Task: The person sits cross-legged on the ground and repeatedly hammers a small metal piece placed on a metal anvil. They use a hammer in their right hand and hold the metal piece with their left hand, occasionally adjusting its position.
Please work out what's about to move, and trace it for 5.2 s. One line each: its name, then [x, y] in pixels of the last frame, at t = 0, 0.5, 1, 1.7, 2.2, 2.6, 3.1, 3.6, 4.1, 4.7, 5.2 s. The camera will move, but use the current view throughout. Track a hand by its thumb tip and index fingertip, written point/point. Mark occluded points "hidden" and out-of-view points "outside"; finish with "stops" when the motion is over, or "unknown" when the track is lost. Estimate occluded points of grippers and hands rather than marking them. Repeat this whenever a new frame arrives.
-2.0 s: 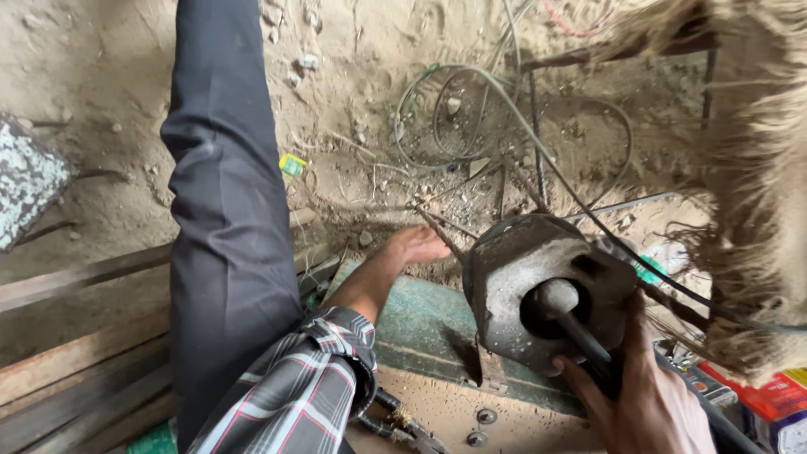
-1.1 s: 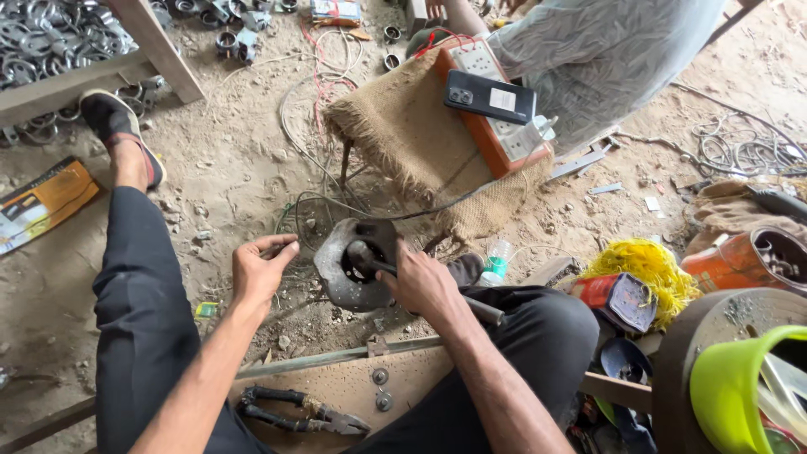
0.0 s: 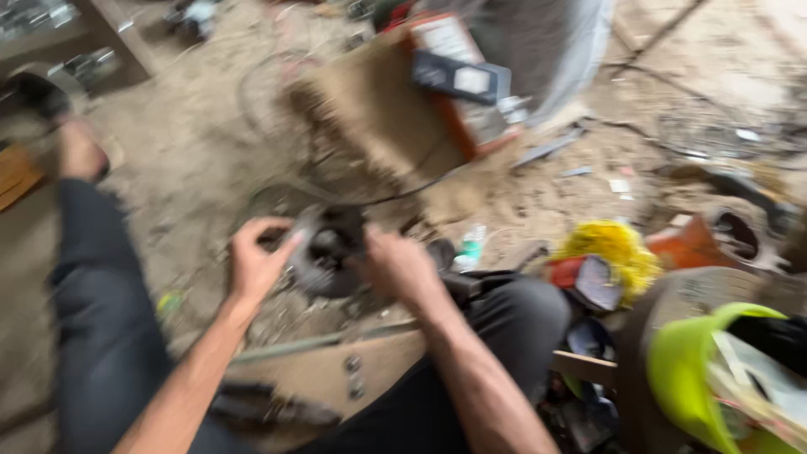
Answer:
ball-peen hammer: [353, 262] [371, 223] [348, 243] [341, 231] [356, 236] [365, 237] [356, 258] [354, 243] [351, 246] [357, 258] [360, 273]
small dark metal piece: [270, 236] [249, 269] [264, 255] [270, 253] [272, 250] [275, 251] [271, 255] [275, 253] [277, 253] [273, 255] [270, 256]
left hand: [304, 233]/[296, 222] [253, 256]/[262, 256] [244, 253]/[256, 238] [251, 248]/[271, 240] [252, 249]/[270, 237] [256, 248]/[271, 237] [251, 249]/[272, 239] [255, 247]/[278, 243] [256, 248]/[279, 242] [253, 249]/[277, 246] [249, 248]/[275, 246]
right hand: [353, 263]/[377, 237] [358, 223]/[384, 233] [347, 252]/[370, 258] [339, 237]/[363, 245] [352, 247]/[366, 251] [369, 243]/[379, 256] [355, 286]/[367, 268] [357, 253]/[371, 250] [357, 256]/[369, 254] [360, 264]/[371, 260] [362, 289]/[376, 275]

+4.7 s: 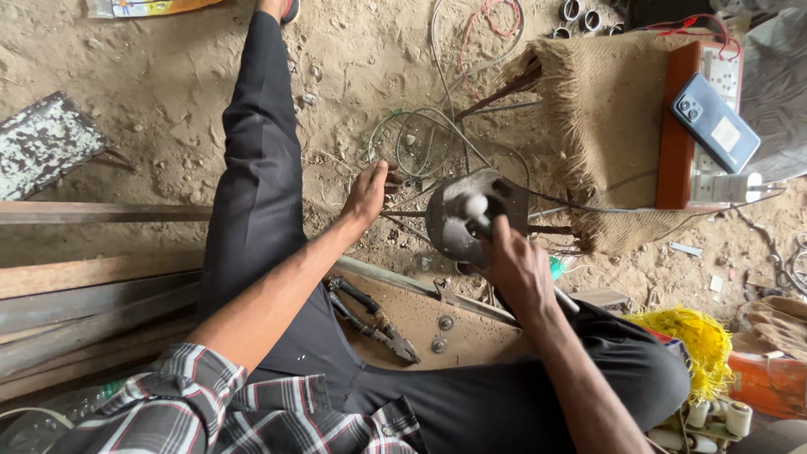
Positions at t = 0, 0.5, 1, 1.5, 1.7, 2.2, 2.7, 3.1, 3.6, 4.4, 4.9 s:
ball-peen hammer: [487, 227] [482, 242] [478, 251] [489, 242] [492, 224] [480, 224] [476, 221] [479, 214] [528, 227] [511, 231] [506, 228]
left hand: [379, 165]/[397, 172] [377, 162]/[395, 171] [377, 163]/[395, 173] [380, 163]/[400, 177] [384, 164]/[403, 178] [379, 164]/[399, 180] [377, 165]/[395, 184] [377, 168]/[388, 182] [387, 179]/[396, 184] [392, 228]/[400, 222] [386, 227]/[393, 226]
right hand: [487, 234]/[499, 236] [476, 258]/[495, 252] [475, 259]/[487, 265] [481, 252]/[494, 244] [489, 233]/[507, 236] [477, 232]/[491, 236] [478, 231]/[488, 236] [478, 225]/[488, 228] [528, 238]/[565, 196] [501, 237]/[542, 190] [496, 232]/[536, 182]

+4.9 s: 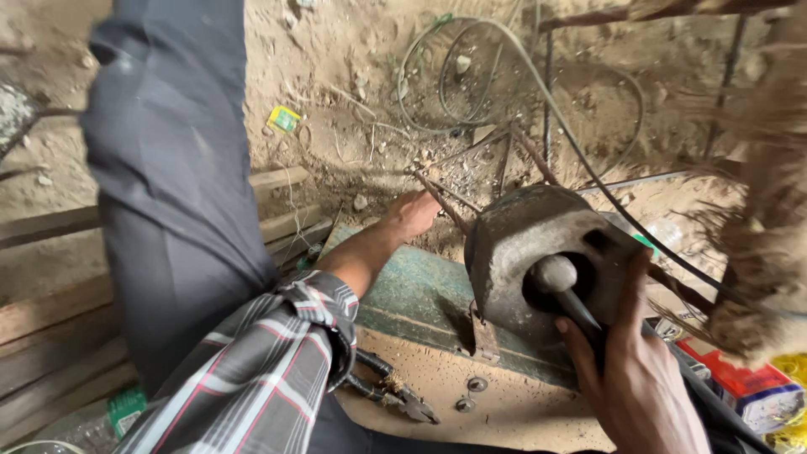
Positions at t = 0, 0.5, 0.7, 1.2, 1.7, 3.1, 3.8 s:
ball-peen hammer: [586, 324] [616, 352] [638, 378] [646, 377] [682, 389] [613, 359] [625, 352]
small dark metal piece: hidden hidden hidden [519, 239] [456, 215] [431, 218] [437, 214]
left hand: [426, 204]/[435, 201] [414, 159]/[407, 185] [437, 176]/[427, 207] [544, 247]/[534, 247] [470, 221]/[475, 210] [413, 201]/[433, 207] [422, 198]/[444, 197]
right hand: [568, 325]/[662, 256] [600, 363]/[666, 310] [622, 393]/[656, 354] [639, 394]/[673, 359] [679, 411]/[695, 385] [599, 373]/[613, 366] [607, 362]/[623, 362]

